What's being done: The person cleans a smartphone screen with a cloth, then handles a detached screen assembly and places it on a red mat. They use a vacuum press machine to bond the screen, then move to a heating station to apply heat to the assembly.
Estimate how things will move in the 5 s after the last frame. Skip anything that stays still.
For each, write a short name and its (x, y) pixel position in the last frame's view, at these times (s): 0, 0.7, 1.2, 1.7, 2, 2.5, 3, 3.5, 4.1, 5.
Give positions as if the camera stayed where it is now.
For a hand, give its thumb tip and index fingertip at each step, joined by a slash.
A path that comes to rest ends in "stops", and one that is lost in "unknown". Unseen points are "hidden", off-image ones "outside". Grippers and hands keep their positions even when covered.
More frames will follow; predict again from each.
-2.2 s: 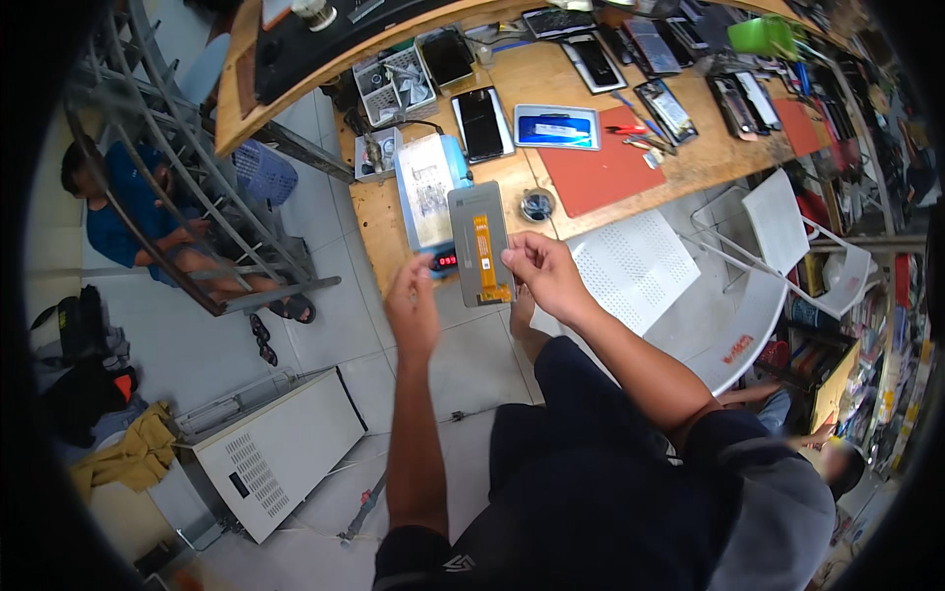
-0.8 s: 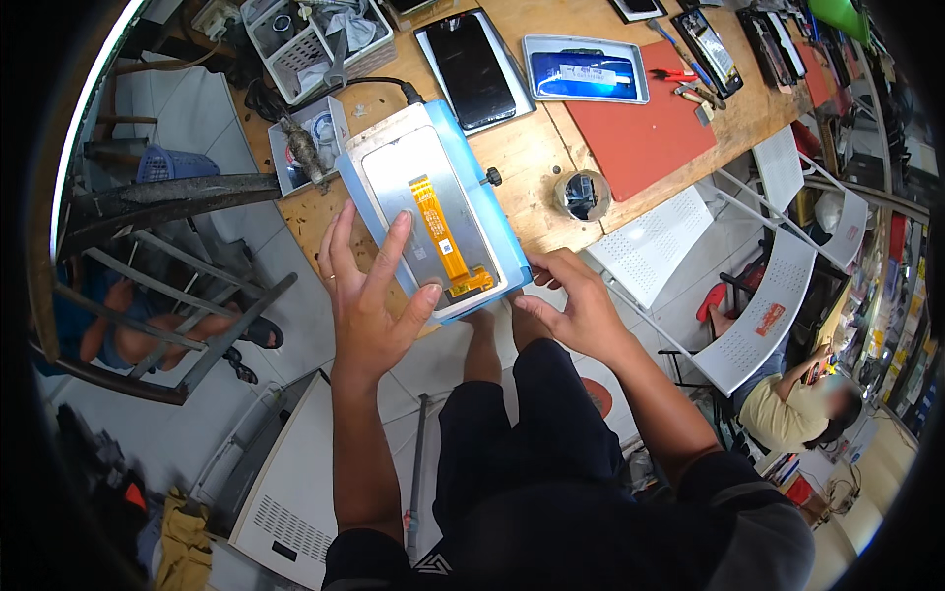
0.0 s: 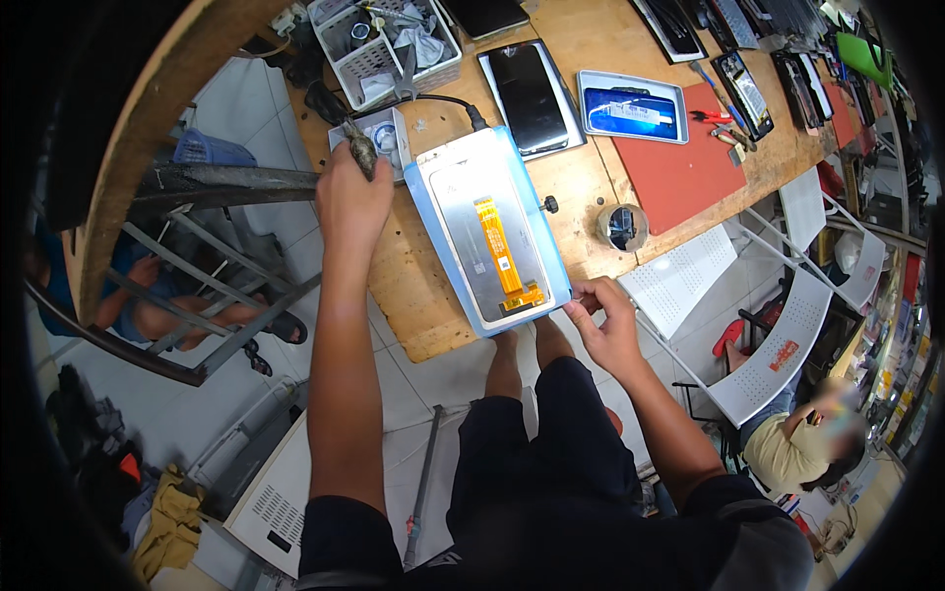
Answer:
metal handle wrapped in tangled wire: (360, 149) (278, 157) (484, 411) (524, 468) (544, 418) (547, 432) (566, 397) (562, 409) (606, 271) (584, 227)
small round cutting wire spool: hidden (301, 151) (468, 438) (472, 428) (511, 426) (525, 409) (536, 428) (514, 408) (476, 371) (479, 376)
left hand: (379, 157)/(347, 144) (296, 162)/(264, 133) (493, 430)/(476, 402) (478, 418)/(489, 420) (513, 416)/(511, 410) (523, 400)/(524, 395) (534, 425)/(530, 415) (524, 418)/(528, 414) (469, 360)/(469, 345) (468, 359)/(474, 348)
right hand: (565, 305)/(571, 292) (566, 345)/(563, 342) (465, 414)/(468, 372) (510, 470)/(499, 460) (522, 415)/(525, 406) (523, 451)/(525, 436) (550, 397)/(560, 387) (545, 413)/(552, 404) (580, 291)/(590, 248) (565, 249)/(573, 217)

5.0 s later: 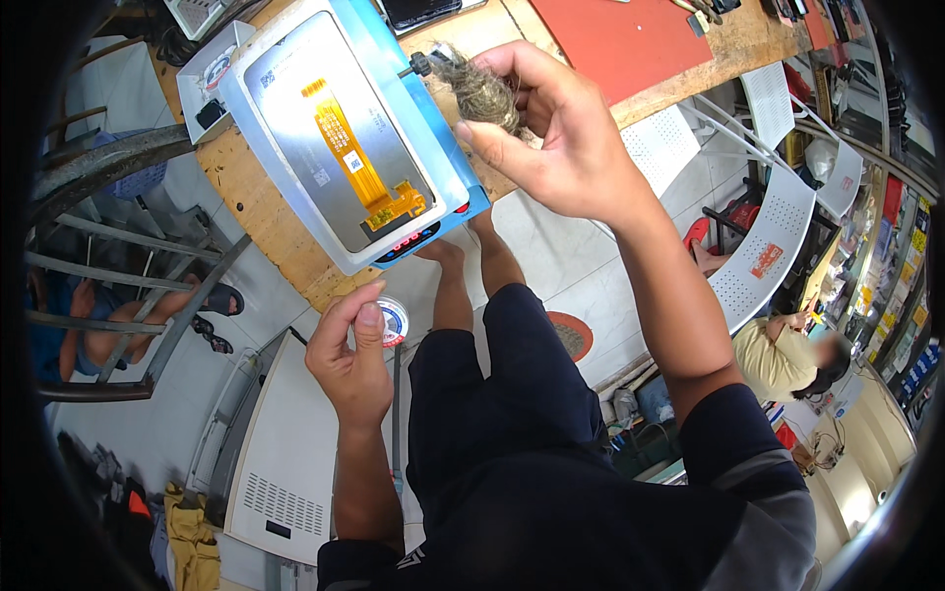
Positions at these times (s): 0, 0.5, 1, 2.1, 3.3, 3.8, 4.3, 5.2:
metal handle wrapped in tangled wire: (481, 95) (466, 25) hidden (456, 70) outside outside (622, 10) outside
small round cutting wire spool: (387, 322) (389, 323) (394, 317) (296, 394) (284, 381) (305, 321) (243, 318) (313, 295)
left hand: (367, 303)/(375, 286) (369, 306)/(377, 286) (373, 300)/(379, 279) (277, 379)/(284, 372) (270, 366)/(275, 357) (292, 308)/(298, 300) (231, 306)/(232, 296) (338, 267)/(333, 276)
right hand: (462, 133)/(469, 86) (446, 68)/(447, 18) outside (443, 104)/(435, 53) outside outside (602, 30)/(599, 10) (668, 3)/outside

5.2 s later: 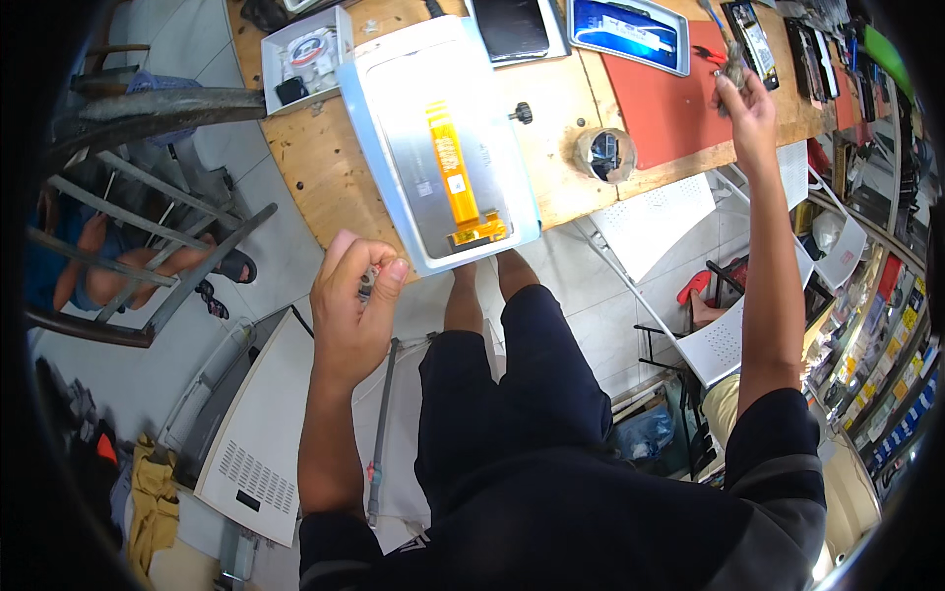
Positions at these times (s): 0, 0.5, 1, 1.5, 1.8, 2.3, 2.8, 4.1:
metal handle wrapped in tangled wire: (732, 74) (547, 183) (736, 78) (585, 161) (823, 140) (512, 333) (419, 334) (466, 397)
small round cutting wire spool: (366, 284) (365, 278) (364, 273) (288, 260) (256, 255) (213, 335) (403, 369) hidden
left hand: (396, 264)/(387, 270) (181, 244)/(190, 244) (401, 253)/(391, 257) (176, 205)/(186, 204) (233, 215)/(244, 230) (217, 321)/(221, 326) (414, 356)/(410, 358) (459, 350)/(466, 348)
right hand: (716, 80)/(715, 71) (534, 217)/(532, 173) (719, 75)/(720, 71) (587, 166)/(597, 129) (801, 143)/(802, 135) (515, 352)/(501, 329) (423, 350)/(410, 327) (485, 406)/(482, 386)

